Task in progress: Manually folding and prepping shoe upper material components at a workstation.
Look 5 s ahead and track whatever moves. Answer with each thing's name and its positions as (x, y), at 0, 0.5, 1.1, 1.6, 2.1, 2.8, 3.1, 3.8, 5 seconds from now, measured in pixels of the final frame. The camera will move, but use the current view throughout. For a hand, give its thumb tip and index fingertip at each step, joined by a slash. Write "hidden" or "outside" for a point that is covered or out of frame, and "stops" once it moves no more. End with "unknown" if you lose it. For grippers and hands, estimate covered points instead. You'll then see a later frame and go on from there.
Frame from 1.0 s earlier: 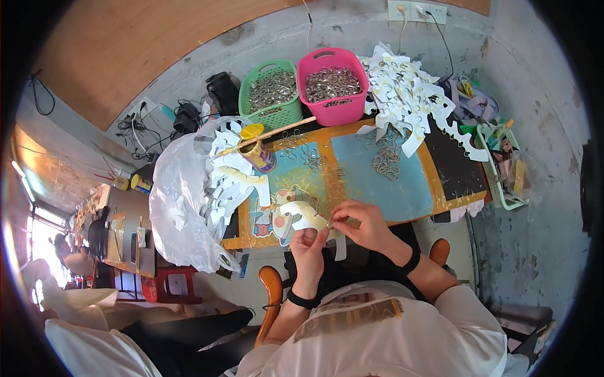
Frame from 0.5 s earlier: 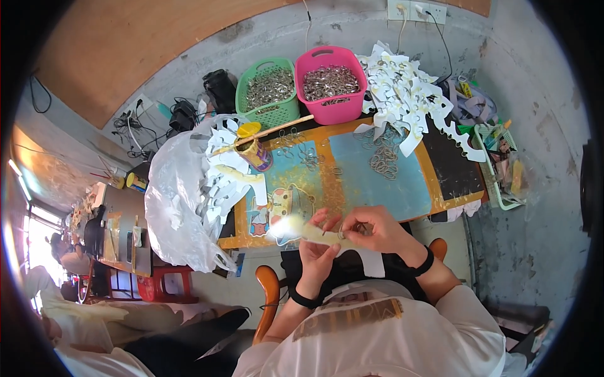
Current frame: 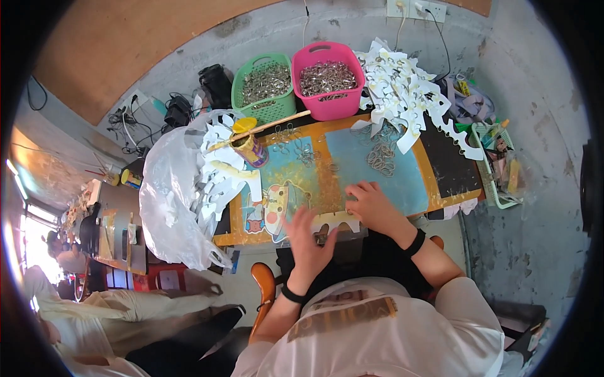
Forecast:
white notched shoe upper piece: (336, 220) (350, 220) stops
left hand: (329, 227)/(313, 208) (347, 216)/(349, 205) (348, 218)/(350, 217) (347, 221)/(353, 217) (346, 213)/(349, 208) (349, 223)/(349, 217) (345, 215)/(352, 198) (343, 221)/(347, 209) (346, 224)/(346, 210)
right hand: (357, 210)/(355, 208) (362, 218)/(360, 214) (366, 219)/(360, 212) (371, 215)/(360, 205) (366, 218)/(358, 201) (367, 224)/(359, 217) (368, 225)/(359, 217) (367, 225)/(359, 217) (362, 221)/(357, 209)

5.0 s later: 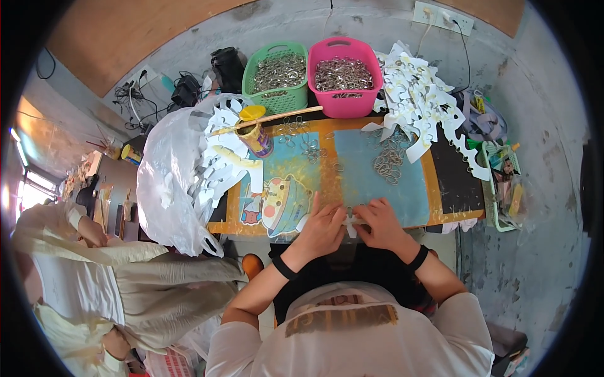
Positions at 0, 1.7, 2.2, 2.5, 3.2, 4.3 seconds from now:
white notched shoe upper piece: (349, 225) (354, 218) (343, 223) (339, 232) (331, 242) (333, 237)
metal D-ring: hidden hidden (362, 211) (339, 219) (340, 229) (335, 224)
left hand: (345, 226)/(346, 213) (346, 240)/(354, 223) (337, 249)/(338, 229) (333, 226)/(340, 229) (325, 230)/(330, 231) (305, 219)/(315, 212)
right hand: (361, 225)/(357, 213) (369, 214)/(366, 196) (354, 221)/(353, 210) (342, 226)/(341, 216) (342, 241)/(348, 241) (340, 216)/(339, 232)

